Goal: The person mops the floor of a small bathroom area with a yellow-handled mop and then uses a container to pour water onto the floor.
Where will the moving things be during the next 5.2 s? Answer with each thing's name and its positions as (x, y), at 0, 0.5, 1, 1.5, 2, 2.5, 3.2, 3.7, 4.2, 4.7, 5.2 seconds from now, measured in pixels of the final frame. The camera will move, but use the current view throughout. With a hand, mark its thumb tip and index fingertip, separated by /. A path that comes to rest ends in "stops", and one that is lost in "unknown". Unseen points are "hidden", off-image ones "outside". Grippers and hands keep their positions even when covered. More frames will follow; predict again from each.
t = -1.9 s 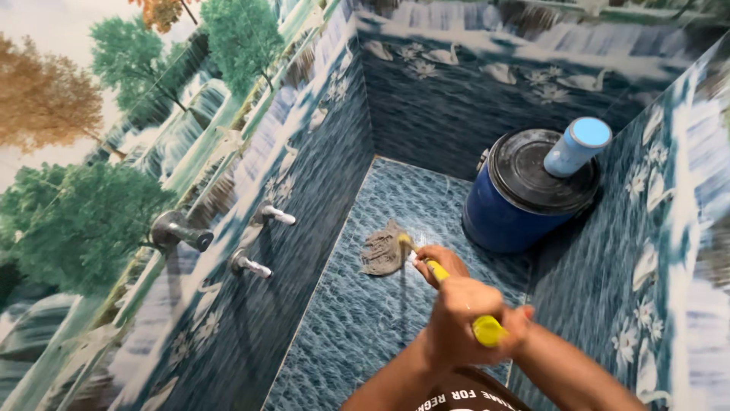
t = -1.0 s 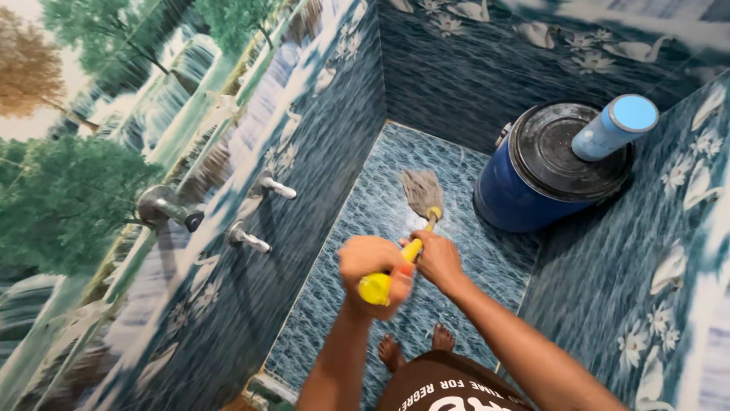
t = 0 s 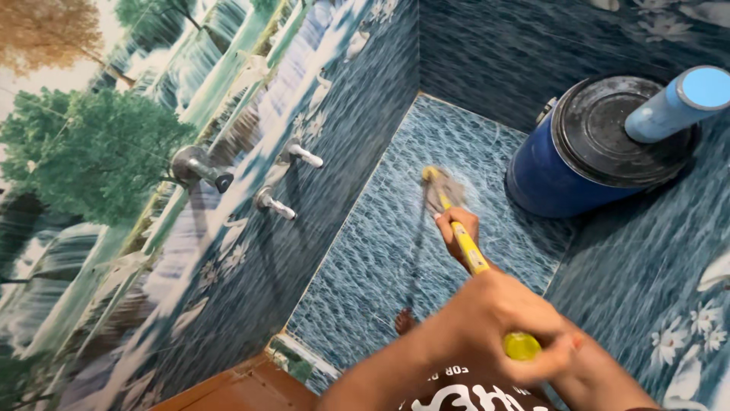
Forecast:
yellow-handled string mop: (462, 236) (444, 261) (436, 253) (428, 239) (444, 234) (451, 208) (449, 172) (409, 167) (404, 175) (407, 168) (397, 164)
left hand: (575, 352)/(544, 352) (537, 359)/(495, 354) (384, 258)/(346, 270) (426, 291)/(386, 302) (591, 319)/(547, 322) (507, 201)/(464, 210) (484, 54)/(464, 86) (383, 100)/(373, 97) (398, 115)/(378, 112) (409, 109)/(361, 95) (397, 134)/(356, 120)
right hand: (438, 217)/(444, 225) (420, 248)/(433, 255) (430, 245)/(446, 255) (417, 222)/(431, 234) (414, 216)/(426, 225) (406, 214)/(412, 206) (433, 194)/(444, 202) (408, 185)/(414, 171) (409, 200)/(411, 187) (404, 193)/(412, 170) (396, 185)/(408, 157)

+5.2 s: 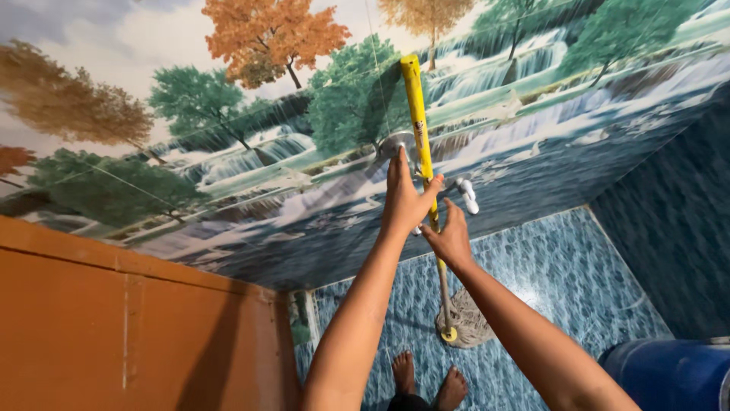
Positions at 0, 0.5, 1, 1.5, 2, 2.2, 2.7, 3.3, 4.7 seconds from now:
chrome lever tap: (425, 243) (425, 243) (389, 220) (391, 199) (402, 215) stops
left hand: (437, 179)/(400, 152) (405, 247)/(400, 229) (401, 237)/(403, 230) (406, 221)/(397, 209) (381, 218)/(400, 213) (390, 227)/(406, 223) (426, 272)/(443, 269) (501, 234)/(484, 195) (373, 211)/(391, 209)
right hand: (424, 227)/(446, 202) (409, 277)/(411, 262) (417, 267)/(420, 252) (420, 227)/(414, 230) (417, 223)/(405, 224) (419, 225)/(408, 225) (437, 284)/(441, 293) (563, 203)/(557, 202) (404, 212)/(395, 210)

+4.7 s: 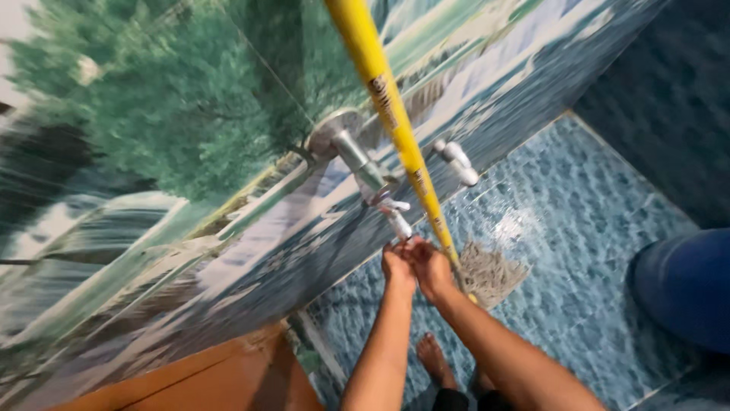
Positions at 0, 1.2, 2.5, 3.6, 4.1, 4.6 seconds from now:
left hand: (387, 240)/(410, 237) (405, 274)/(428, 263) (349, 229)/(367, 220) (443, 233)/(462, 221) (391, 270)/(407, 257) (340, 232)/(351, 226)
right hand: (428, 243)/(416, 240) (449, 263)/(443, 270) (390, 216)/(379, 220) (486, 242)/(473, 226) (432, 262)/(418, 260) (375, 221)/(363, 222)

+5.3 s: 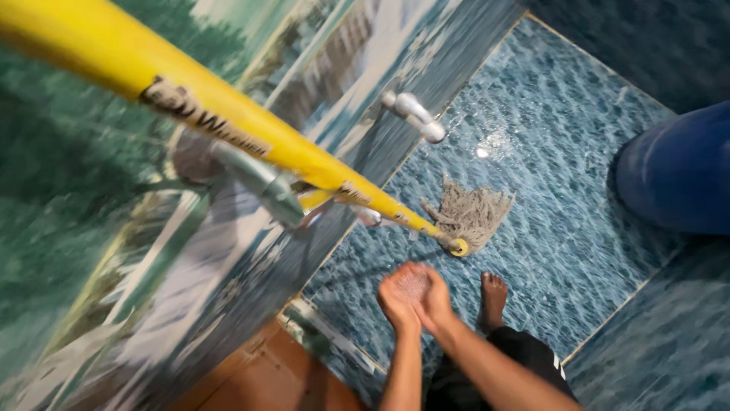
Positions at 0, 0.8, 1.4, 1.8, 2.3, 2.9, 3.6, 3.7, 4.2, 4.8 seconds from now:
left hand: (386, 276)/(406, 264) (385, 255)/(400, 235) (348, 217)/(356, 205) (361, 265)/(376, 253) (544, 227)/(558, 206) (360, 255)/(378, 241) (320, 237)/(333, 218) (309, 241)/(324, 220) (297, 260)/(313, 236) (497, 282)/(507, 271)
right hand: (424, 267)/(413, 267) (433, 238)/(418, 237) (383, 203)/(371, 204) (398, 247)/(384, 249) (577, 242)/(561, 218) (394, 250)/(384, 251) (349, 214)/(338, 217) (340, 217)/(325, 220) (335, 229)/(321, 236) (516, 273)/(507, 272)

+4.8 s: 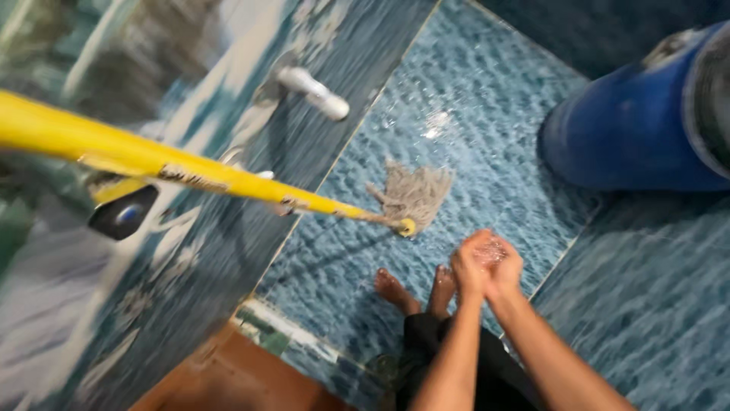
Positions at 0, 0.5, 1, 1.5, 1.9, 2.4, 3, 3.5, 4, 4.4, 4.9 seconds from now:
left hand: (474, 246)/(483, 236) (394, 234)/(410, 222) (353, 293)/(352, 289) (364, 326)/(365, 323) (365, 330)/(371, 328) (387, 282)/(386, 280) (343, 226)/(349, 221) (211, 214)/(238, 216) (264, 176)/(281, 156) (257, 179)/(276, 159) (328, 251)/(349, 232)
right hand: (491, 237)/(483, 237) (433, 220)/(425, 222) (415, 272)/(417, 262) (400, 297)/(404, 294) (395, 314)/(403, 324) (442, 255)/(444, 252) (415, 261)/(412, 255) (292, 170)/(285, 173) (305, 147)/(287, 155) (296, 147)/(280, 152) (365, 222)/(365, 233)

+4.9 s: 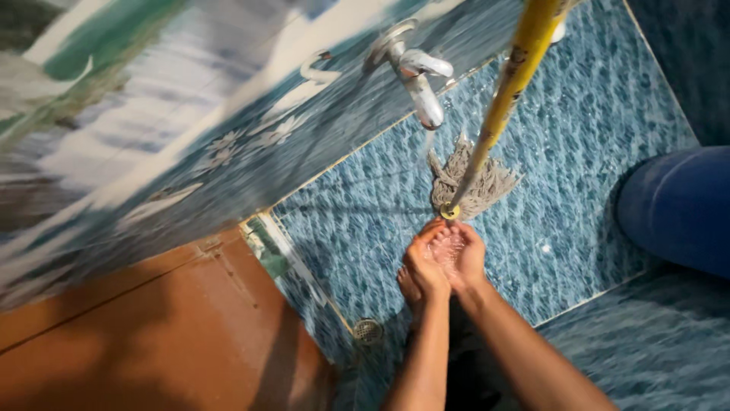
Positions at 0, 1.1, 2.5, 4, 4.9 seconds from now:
yellow-handled string mop: (513, 80) outside (587, 278) (588, 187) (603, 255)
left hand: (415, 235)/(441, 223) (407, 295)/(410, 289) (391, 290)/(392, 282) outside/(729, 280) outside
right hand: (458, 219)/(456, 229) outside (667, 279)/(628, 300) (446, 210)/(454, 219) (452, 239)/(465, 202)

